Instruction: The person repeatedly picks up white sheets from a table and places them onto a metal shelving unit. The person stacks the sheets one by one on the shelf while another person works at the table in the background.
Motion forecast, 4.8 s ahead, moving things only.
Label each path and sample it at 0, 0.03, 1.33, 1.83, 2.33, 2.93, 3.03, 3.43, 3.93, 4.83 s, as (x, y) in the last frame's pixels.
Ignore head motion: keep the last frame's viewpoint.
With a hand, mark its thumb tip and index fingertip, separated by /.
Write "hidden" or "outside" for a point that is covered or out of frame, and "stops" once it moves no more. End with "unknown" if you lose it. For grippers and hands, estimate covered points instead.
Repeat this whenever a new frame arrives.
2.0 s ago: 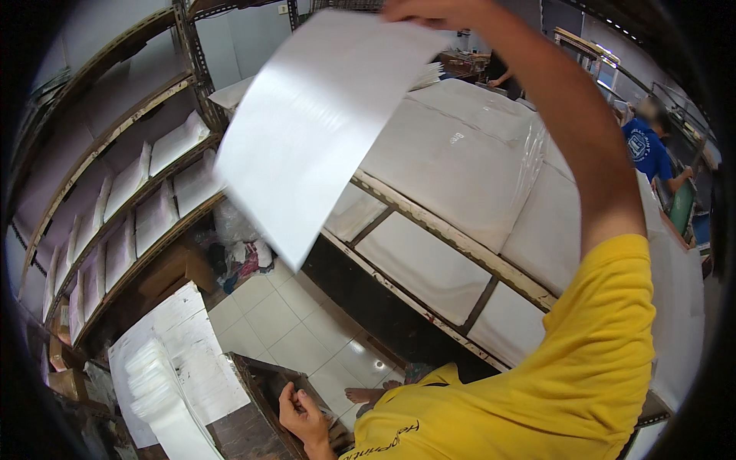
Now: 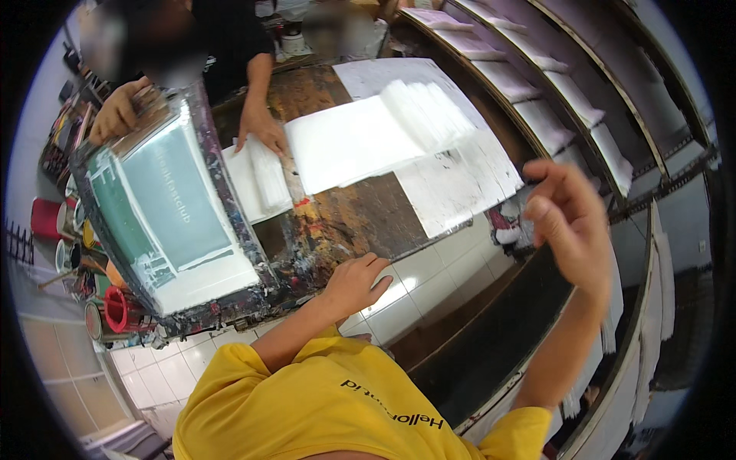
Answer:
left hand: (391, 281)/(387, 269) (390, 279)/(386, 267) (364, 280)/(371, 249) (349, 260)/(356, 236) (355, 269)/(360, 245) (358, 259)/(358, 238) (368, 258)/(367, 241) (400, 304)/(404, 298) (407, 310)/(411, 306) (405, 322)/(410, 316)
right hand: (537, 197)/(537, 171) (529, 203)/(526, 183) (404, 338)/(402, 338) (414, 346)/(409, 346) (407, 355)/(403, 357) (460, 268)/(455, 271) (497, 232)/(493, 232) (657, 241)/(656, 249) outside outside

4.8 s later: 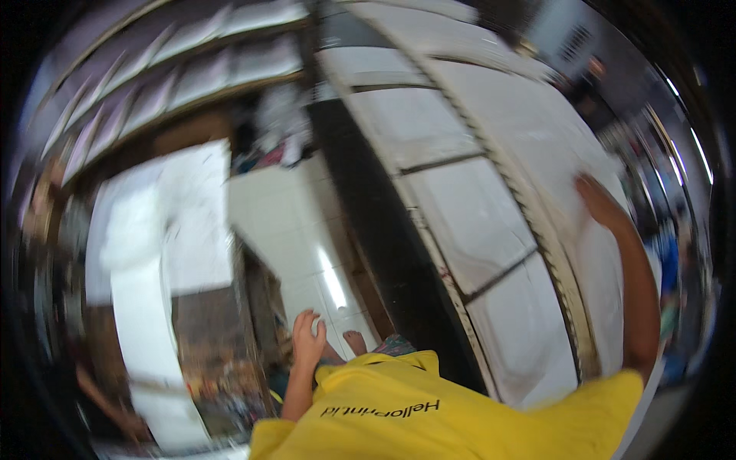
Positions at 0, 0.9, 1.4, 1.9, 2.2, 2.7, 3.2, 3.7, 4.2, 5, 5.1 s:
white plastic sheet: hidden hidden hidden (145, 371) (145, 371) (176, 330) (239, 302) (401, 114) (533, 122) (536, 137) (538, 143)
left hand: (320, 323)/(316, 316) (249, 346)/(228, 336) (253, 345)/(232, 336) (262, 336)/(243, 328) (214, 325)/(202, 329) (212, 314)/(208, 315) (285, 291)/(279, 284) (296, 298)/(293, 291) (311, 279)/(311, 276) (316, 289)/(315, 288) (317, 290)/(315, 288)
right hand: (579, 189)/(577, 180) (203, 301)/(193, 278) (362, 324)/(367, 325) (354, 286)/(357, 286) (343, 283)/(344, 284) (288, 294)/(287, 291) (259, 252)/(256, 242) (464, 8)/(454, 5) (611, 169)/(610, 172) (603, 193)/(607, 201) (612, 176)/(618, 183)

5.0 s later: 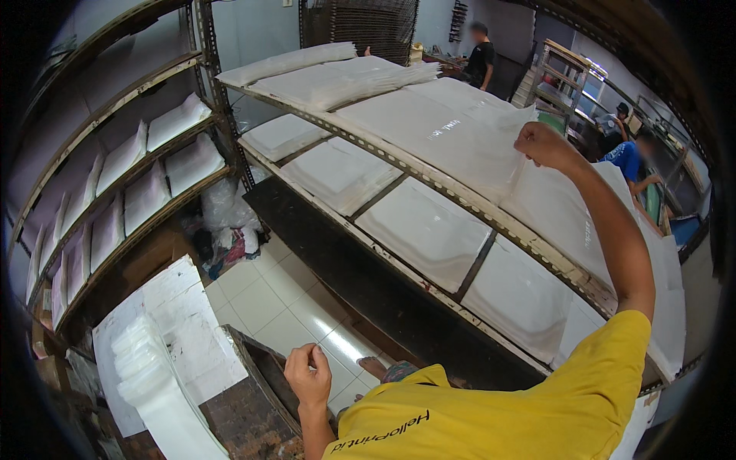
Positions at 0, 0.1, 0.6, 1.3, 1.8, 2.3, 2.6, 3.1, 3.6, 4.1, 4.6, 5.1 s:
white plastic sheet: hidden hidden outside outside (243, 415) (293, 266) (513, 135) (575, 162) (574, 167) (585, 169) stops
left hand: (317, 349)/(316, 349) (317, 349)/(316, 349) (314, 375)/(309, 374) (234, 427)/(230, 434) (273, 388)/(272, 389) (283, 389)/(280, 381) (334, 368)/(332, 365) (376, 356)/(375, 358) (370, 361)/(368, 362) (348, 363)/(346, 364) (308, 405)/(301, 403) (256, 418)/(249, 420)
right hand: (519, 143)/(527, 147) (518, 125)/(527, 127) (112, 176)/(111, 140) (293, 364)/(295, 365) (252, 377)/(246, 370) (244, 159)/(236, 156) (588, 72)/(581, 68) (622, 175)/(624, 180) (624, 183)/(626, 188) (525, 75)/(525, 64) (183, 400)/(159, 380) (364, 352)/(368, 355)

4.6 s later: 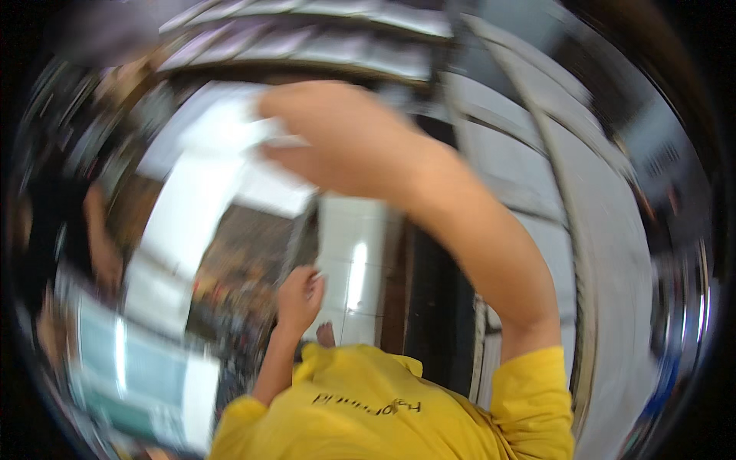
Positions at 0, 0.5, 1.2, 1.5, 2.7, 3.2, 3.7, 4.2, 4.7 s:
white plastic sheet: hidden hidden hidden hidden hidden (181, 254) (185, 225) (344, 257) (422, 322)
left hand: (319, 279)/(315, 273) (267, 249)/(259, 245) (292, 246)/(277, 232) (287, 249)/(272, 233) (297, 251)/(285, 238) (284, 246)/(275, 239) (231, 229)/(221, 228) (366, 294)/(363, 291) (416, 304)/(414, 297)
right hand: (270, 155)/(267, 125) (384, 297)/(384, 301) (386, 338)/(387, 340) (393, 343)/(394, 349) (404, 312)/(404, 314) (407, 315)/(407, 319) (399, 327)/(399, 330) (380, 280)/(384, 271) (417, 261)/(417, 255)

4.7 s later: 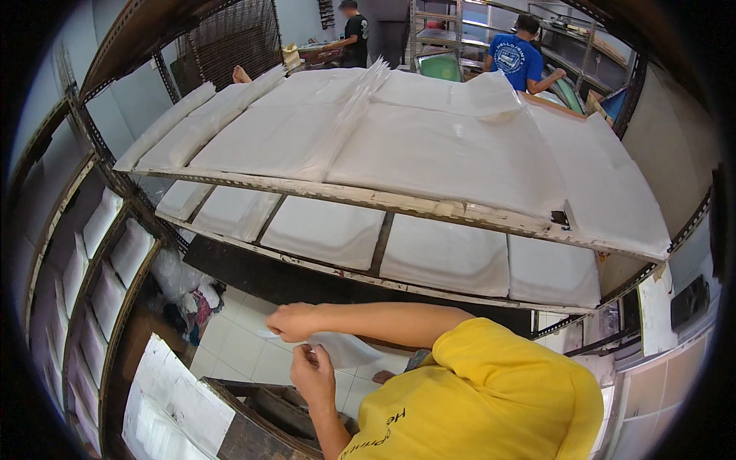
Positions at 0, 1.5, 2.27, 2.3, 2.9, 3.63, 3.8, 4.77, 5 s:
white plastic sheet: (336, 348) (447, 154) (445, 162) stops
white plastic sheet: hidden hidden hidden hidden outside (227, 428) (259, 403) (509, 63) (557, 93)
left hand: (317, 350)/(311, 349) (299, 341)/(301, 344) (287, 366)/(287, 367) (289, 367)/(289, 368) (257, 430)/(253, 436) (253, 405)/(251, 404) (280, 385)/(278, 385) (442, 266)/(434, 260) (434, 226)/(430, 229)
right hand: (284, 335)/(279, 332) (544, 131)/(542, 128) (290, 60)/(290, 45) (228, 93)/(231, 71) (146, 413)/(132, 409) (258, 388)/(258, 380) (260, 378)/(253, 370) (567, 41)/(560, 30) (605, 90)/(605, 91)

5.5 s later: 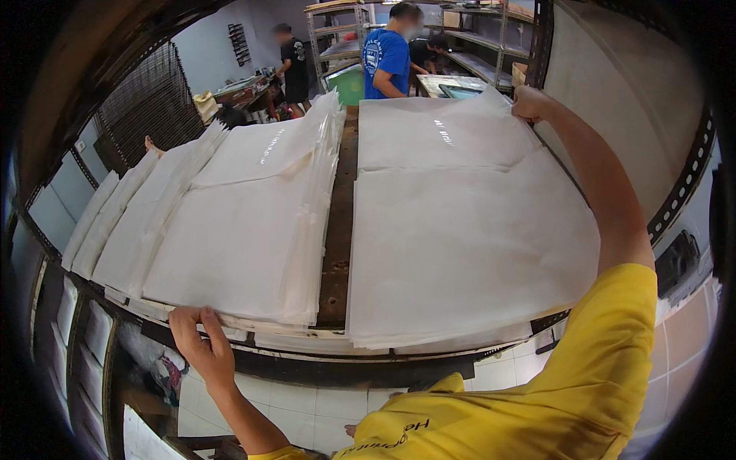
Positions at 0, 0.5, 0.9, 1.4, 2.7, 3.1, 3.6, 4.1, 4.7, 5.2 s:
white plastic sheet: hidden hidden hidden hidden (174, 410) (196, 416) (318, 241) (472, 242) (480, 231) hidden
left hand: (203, 312)/(202, 318) (200, 348)/(205, 355) (237, 420)/(239, 426) outside (207, 425)/(205, 424) (173, 447)/(175, 441) (203, 420)/(206, 417) (260, 399)/(264, 399) (251, 408)/(255, 408) (213, 436)/(213, 435)
right hand: (519, 112)/(520, 113) (518, 106)/(522, 108) (313, 21)/(320, 9) unknown

